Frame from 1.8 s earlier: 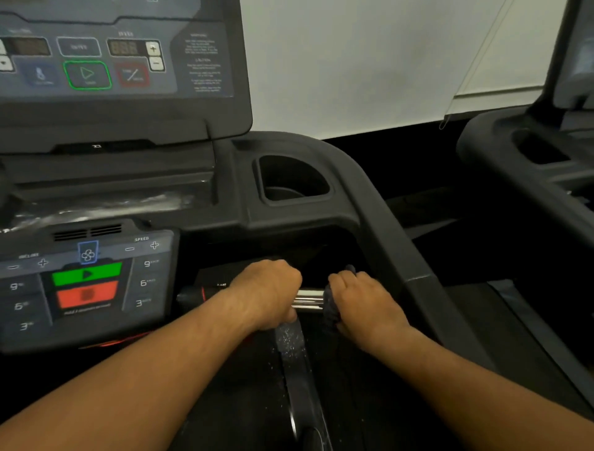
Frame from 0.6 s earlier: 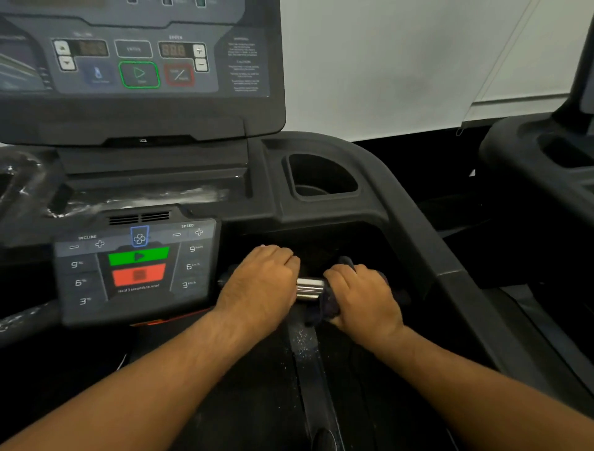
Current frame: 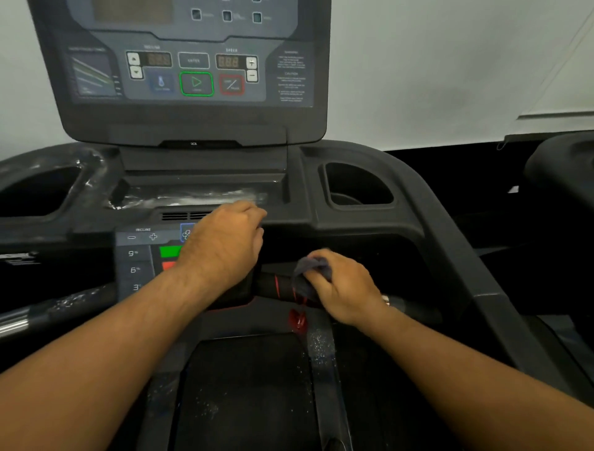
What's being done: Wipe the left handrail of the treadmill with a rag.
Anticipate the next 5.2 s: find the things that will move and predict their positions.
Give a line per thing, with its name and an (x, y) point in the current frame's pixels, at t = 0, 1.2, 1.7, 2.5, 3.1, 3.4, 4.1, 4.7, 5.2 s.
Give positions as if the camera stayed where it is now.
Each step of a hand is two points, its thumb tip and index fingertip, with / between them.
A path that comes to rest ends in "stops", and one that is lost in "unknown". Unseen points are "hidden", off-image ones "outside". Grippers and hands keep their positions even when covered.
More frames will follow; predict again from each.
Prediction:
dark gray rag: (314, 273) (363, 286) (361, 291) (370, 309) (350, 288) (351, 197) (325, 223) (321, 202) (306, 160)
left hand: (260, 224)/(261, 212) (331, 244)/(327, 234) (335, 262)/(342, 253) (327, 253)/(332, 239) (322, 234)/(325, 224) (308, 212)/(299, 207) (307, 218)/(293, 211) (307, 219)/(294, 213) (308, 218)/(299, 209)
right hand: (302, 266)/(303, 265) (355, 284)/(369, 291) (336, 321)/(330, 286) (367, 326)/(361, 289) (330, 311)/(319, 280) (352, 210)/(349, 186) (324, 222)/(316, 218) (324, 203)/(313, 199) (309, 161)/(307, 162)

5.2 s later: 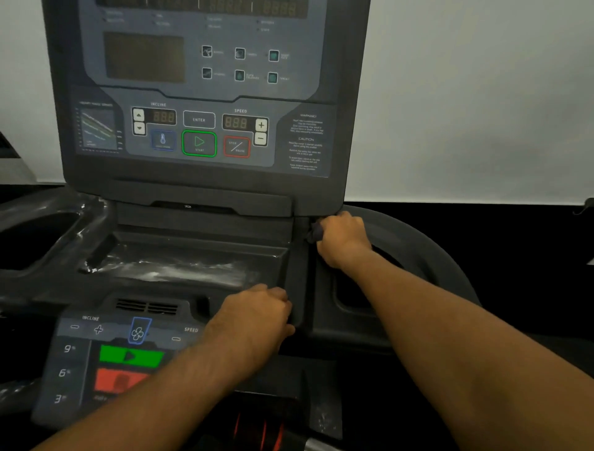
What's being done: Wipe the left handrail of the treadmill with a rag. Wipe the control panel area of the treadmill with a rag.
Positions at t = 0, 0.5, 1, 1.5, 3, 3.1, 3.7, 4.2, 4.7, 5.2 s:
dark gray rag: (317, 232) (313, 301) (279, 309) (240, 305) (142, 389) (156, 378) (129, 382) (100, 388) (90, 383) (108, 345)
left hand: (298, 323)/(292, 302) (297, 321)/(284, 306) (261, 339)/(268, 301) (228, 305)/(229, 259) (62, 279)/(89, 307) (59, 282)/(86, 308) (43, 267)/(81, 286) (34, 266)/(84, 285) (31, 270)/(83, 287) (40, 272)/(81, 287)
right hand: (320, 235)/(318, 234) (314, 305)/(311, 307) (281, 283)/(285, 292) (238, 254)/(228, 255) outside/(112, 356) (101, 434)/(129, 346) (67, 445)/(96, 357) outside/(64, 370) (16, 431)/(53, 344) (27, 364)/(77, 296)

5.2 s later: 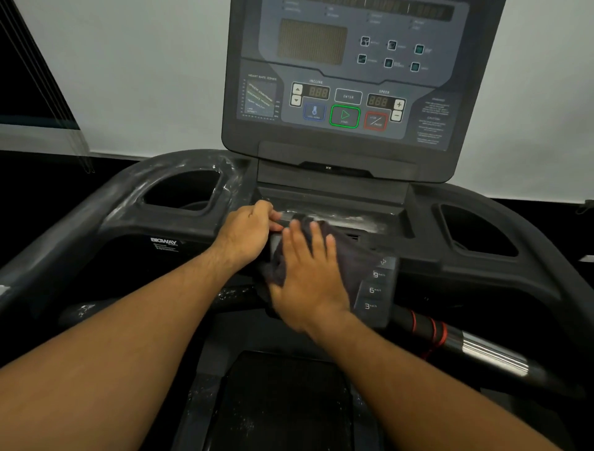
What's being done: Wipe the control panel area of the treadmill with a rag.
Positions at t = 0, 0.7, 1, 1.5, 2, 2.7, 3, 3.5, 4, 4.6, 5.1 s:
dark gray rag: (320, 259) (315, 243) (369, 249) (349, 281) (365, 247) (394, 208) (409, 198) (392, 211) (379, 212) (371, 208) (362, 208)
left hand: (267, 202)/(285, 219) (257, 198)/(275, 208) (262, 201)/(279, 213) (277, 211)/(289, 230) (305, 221)/(304, 222) (328, 204)/(308, 214) (336, 184)/(320, 201) (328, 215)/(315, 195) (318, 227)/(318, 182) (319, 227)/(315, 194) (318, 230)/(314, 197)
right hand: (264, 269)/(287, 224) (273, 246)/(282, 232) (350, 248)/(361, 221) (314, 319)/(309, 273) (336, 230)/(351, 228) (393, 204)/(384, 195) (379, 211)/(382, 176) (382, 230)/(369, 215) (374, 229)/(364, 220) (356, 223)/(348, 209) (343, 222)/(329, 211)

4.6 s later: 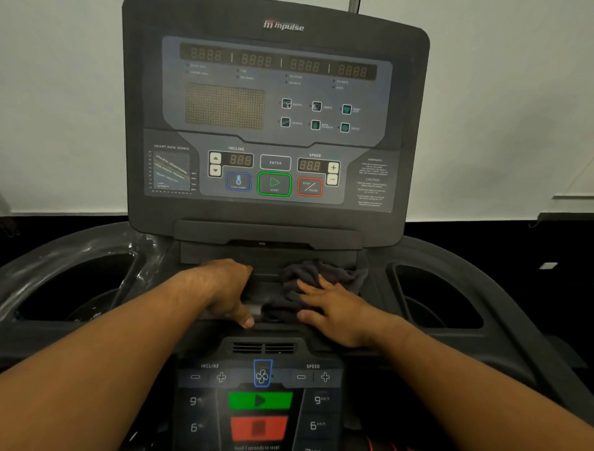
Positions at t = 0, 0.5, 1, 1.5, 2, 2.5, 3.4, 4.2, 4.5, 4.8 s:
dark gray rag: (314, 288) (304, 289) (353, 285) (289, 284) (307, 289) (210, 282) (203, 276) (231, 304) (221, 312) (169, 301)
left hand: (252, 323)/(250, 273) (250, 328)/(250, 277) (251, 325)/(250, 264) (252, 325)/(249, 256) (184, 332)/(186, 255) (172, 340)/(163, 261) (171, 340)/(165, 260) (170, 339)/(179, 263) (171, 339)/(175, 257) (172, 336)/(144, 257)
right hand: (297, 312)/(289, 289) (280, 312)/(267, 295) (339, 297)/(323, 274) (275, 304)/(262, 279) (302, 309)/(278, 295) (185, 312)/(171, 295) (178, 278)/(173, 269) (239, 305)/(223, 315) (227, 317)/(212, 321) (167, 295)/(167, 302)

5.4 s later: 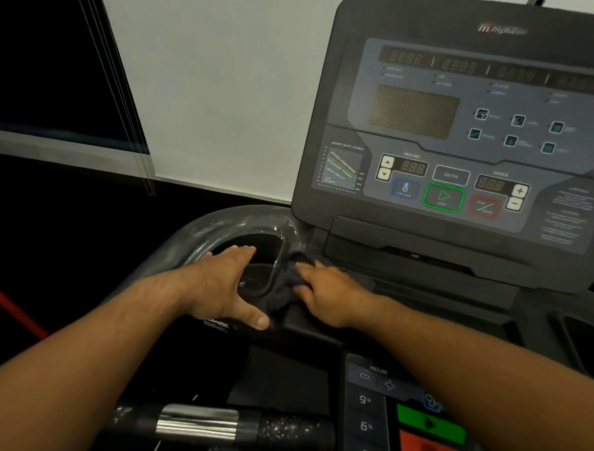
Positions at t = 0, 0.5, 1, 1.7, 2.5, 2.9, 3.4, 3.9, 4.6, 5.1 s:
dark gray rag: (304, 283) (299, 298) (307, 258) (296, 269) (295, 264) (301, 266) (299, 268) (299, 289) (299, 296) (302, 295)
left hand: (271, 329)/(253, 245) (261, 340)/(254, 256) (244, 343)/(242, 253) (252, 340)/(251, 254) (273, 321)/(259, 242) (267, 318)/(252, 240) (266, 298)/(271, 229) (269, 260)/(269, 251) (265, 253)/(269, 255) (254, 273)/(263, 268)
right hand: (295, 283)/(291, 270) (260, 321)/(258, 295) (273, 246)/(279, 245) (283, 263)/(282, 253) (284, 266)/(286, 251) (284, 270)/(280, 245) (272, 269)/(276, 242) (268, 300)/(264, 279) (265, 290)/(275, 270) (271, 283)/(274, 268)

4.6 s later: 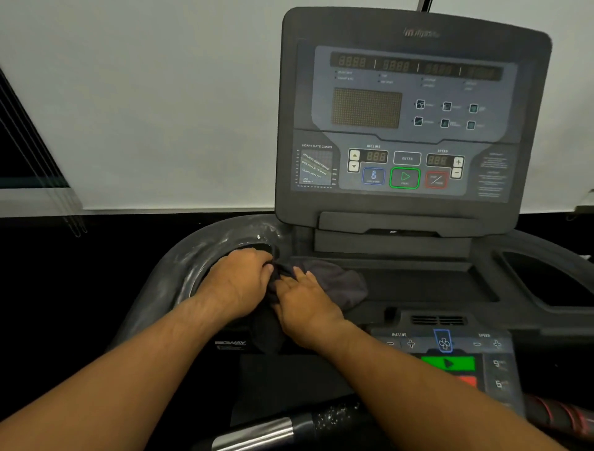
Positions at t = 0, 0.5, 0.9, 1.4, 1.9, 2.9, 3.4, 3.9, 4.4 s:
dark gray rag: (306, 294) (307, 292) (311, 313) (352, 381) (333, 435) (330, 405) (277, 440) outside outside
left hand: (269, 262)/(270, 262) (264, 283)/(269, 277) (257, 288)/(260, 278) (265, 374)/(278, 372) outside/(284, 439) outside/(271, 425) (218, 429)/(215, 376) (152, 389)/(156, 384) (122, 400)/(124, 388)
right hand: (274, 297)/(275, 276) (276, 289)/(272, 274) (291, 299)/(297, 295) (327, 439)/(317, 413) outside/(328, 428) (304, 445)/(299, 411) (245, 440)/(273, 421) outside/(218, 434) outside/(166, 450)

